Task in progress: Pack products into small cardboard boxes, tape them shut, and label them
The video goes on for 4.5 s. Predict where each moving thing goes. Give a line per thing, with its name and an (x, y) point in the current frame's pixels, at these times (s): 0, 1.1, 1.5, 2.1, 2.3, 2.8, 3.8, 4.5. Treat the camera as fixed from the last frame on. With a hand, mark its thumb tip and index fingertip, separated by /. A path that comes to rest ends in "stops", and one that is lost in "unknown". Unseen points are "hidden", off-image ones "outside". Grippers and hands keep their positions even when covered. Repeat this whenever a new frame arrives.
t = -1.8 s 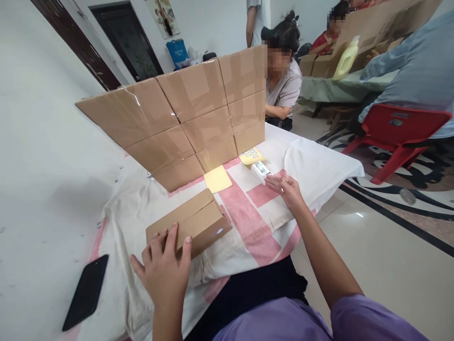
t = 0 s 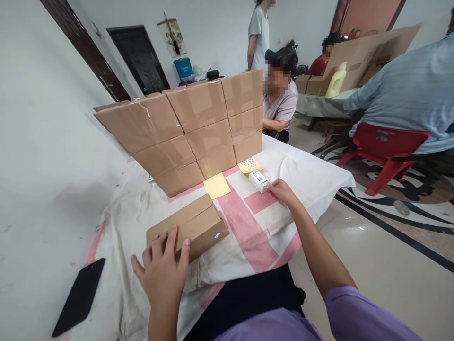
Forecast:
small cardboard box with camouflage item: (188, 231) (188, 231) (188, 229) (186, 230) (187, 229) (186, 229) (186, 230) (183, 239)
left hand: (183, 241)/(173, 228) (184, 241)/(174, 228) (185, 241)/(174, 229) (184, 243)/(173, 230) (185, 243)/(174, 230) (185, 242)/(174, 231) (185, 242)/(174, 231) (277, 188)/(275, 191)
right hand: (266, 190)/(271, 190) (274, 196)/(272, 194) (276, 197)/(279, 198) (278, 197)/(280, 197) (276, 196)/(275, 195) (276, 196)/(278, 194) (279, 201)/(279, 199) (277, 198)/(277, 198)

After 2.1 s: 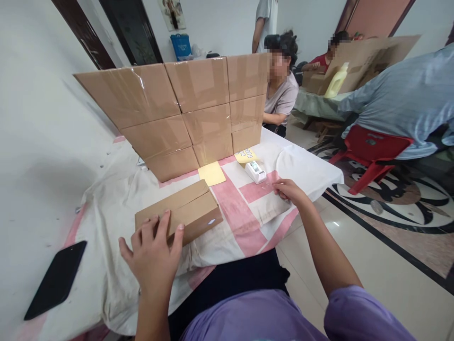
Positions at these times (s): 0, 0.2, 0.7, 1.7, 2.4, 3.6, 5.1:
small cardboard box with camouflage item: (179, 214) (179, 213) (179, 213) (179, 214) (175, 223) stops
left hand: (177, 226)/(166, 212) (178, 226)/(166, 212) (179, 225)/(167, 213) (179, 225)/(166, 213) (274, 178)/(271, 181) (260, 178)/(257, 176) (260, 181)/(258, 174)
right hand: (273, 188)/(275, 188) (271, 187)/(270, 186) (270, 187)/(273, 185) (274, 191)/(274, 190) (273, 188)/(272, 189) (260, 176)/(265, 181) (264, 175)/(269, 183)

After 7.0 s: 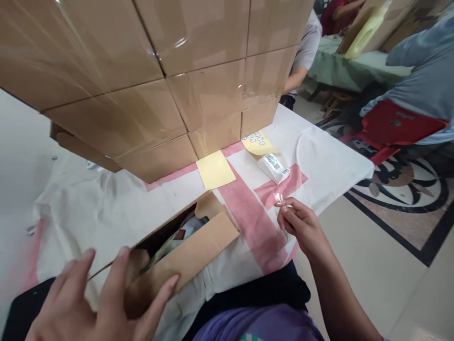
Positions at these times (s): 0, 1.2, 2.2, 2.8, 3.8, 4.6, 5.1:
small cardboard box with camouflage item: hidden (219, 223) (215, 223) (214, 222) (211, 225) (269, 150) (307, 101)
strip of clear tape: (281, 201) (201, 196) (196, 203) (202, 207) (212, 209) (283, 127) (312, 94)
right hand: (280, 205)/(275, 204) (205, 192)/(202, 183) (190, 203)/(201, 194) (210, 209)/(218, 203) (249, 221)/(239, 204) unknown

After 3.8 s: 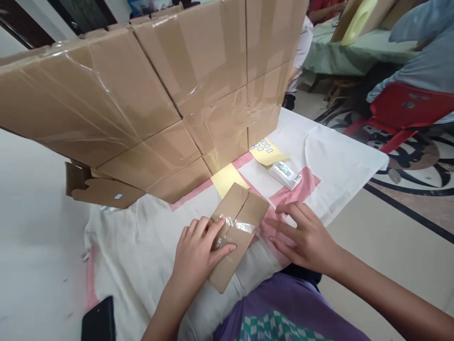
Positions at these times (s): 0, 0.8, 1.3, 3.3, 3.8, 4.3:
small cardboard box with camouflage item: (234, 235) (288, 145) (309, 111) hidden hidden hidden
small brown cardboard box: (101, 189) (101, 189) (101, 189) (50, 235) (206, 255) (208, 255)
silver-white tube: hidden hidden hidden hidden (233, 287) (247, 308)
strip of clear tape: (237, 225) (291, 139) (315, 100) hidden hidden hidden
left hand: (233, 242)/(228, 219) (213, 247)/(220, 238) unknown

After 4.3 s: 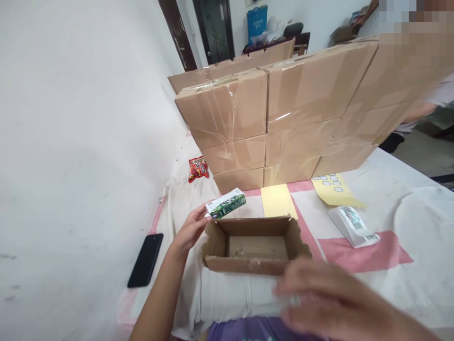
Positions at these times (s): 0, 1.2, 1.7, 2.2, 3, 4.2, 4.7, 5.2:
small brown cardboard box: (255, 246) (267, 269) (262, 271) (258, 269) (255, 253) (252, 250) stops
green and white product carton: (226, 204) hidden hidden (253, 246) stops
silver-white tube: (287, 303) hidden (244, 254) (254, 253) stops
left hand: (214, 216)/(216, 201) (220, 291)/(212, 252) (221, 290)/(213, 251) (217, 285)/(226, 283) (228, 256)/(245, 240) (249, 273)/(254, 244) stops

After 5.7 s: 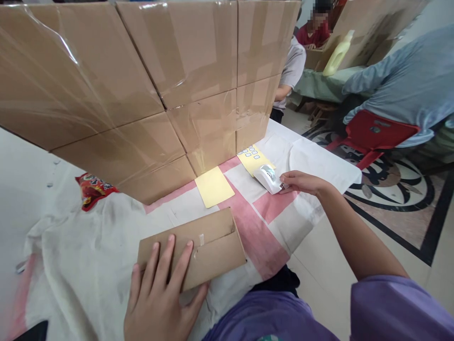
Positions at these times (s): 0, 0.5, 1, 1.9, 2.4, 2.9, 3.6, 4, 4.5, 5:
small brown cardboard box: (193, 250) (181, 258) (181, 258) (181, 258) (181, 258) (181, 258) (197, 246) (195, 271) (193, 272) (195, 268)
strip of clear tape: hidden hidden hidden (280, 182) (280, 184) (294, 191) (251, 222) (192, 250) (196, 240) (205, 237)
left hand: (197, 275)/(191, 243) (243, 263)/(247, 236) (280, 182)/(259, 166) (274, 185)/(258, 169) (272, 183)/(256, 169) (290, 233)/(303, 206) (206, 271)/(198, 232) (192, 253)/(195, 225) (194, 252)/(200, 227) (196, 251)/(199, 227)
right hand: (279, 181)/(281, 185) (277, 184)/(280, 185) (271, 184)/(279, 182) (281, 183)/(285, 189) (281, 187)/(286, 191) (299, 190)/(298, 194) (250, 239)/(255, 229) (198, 272)/(201, 257) (203, 252)/(201, 249) (216, 237)/(234, 247)

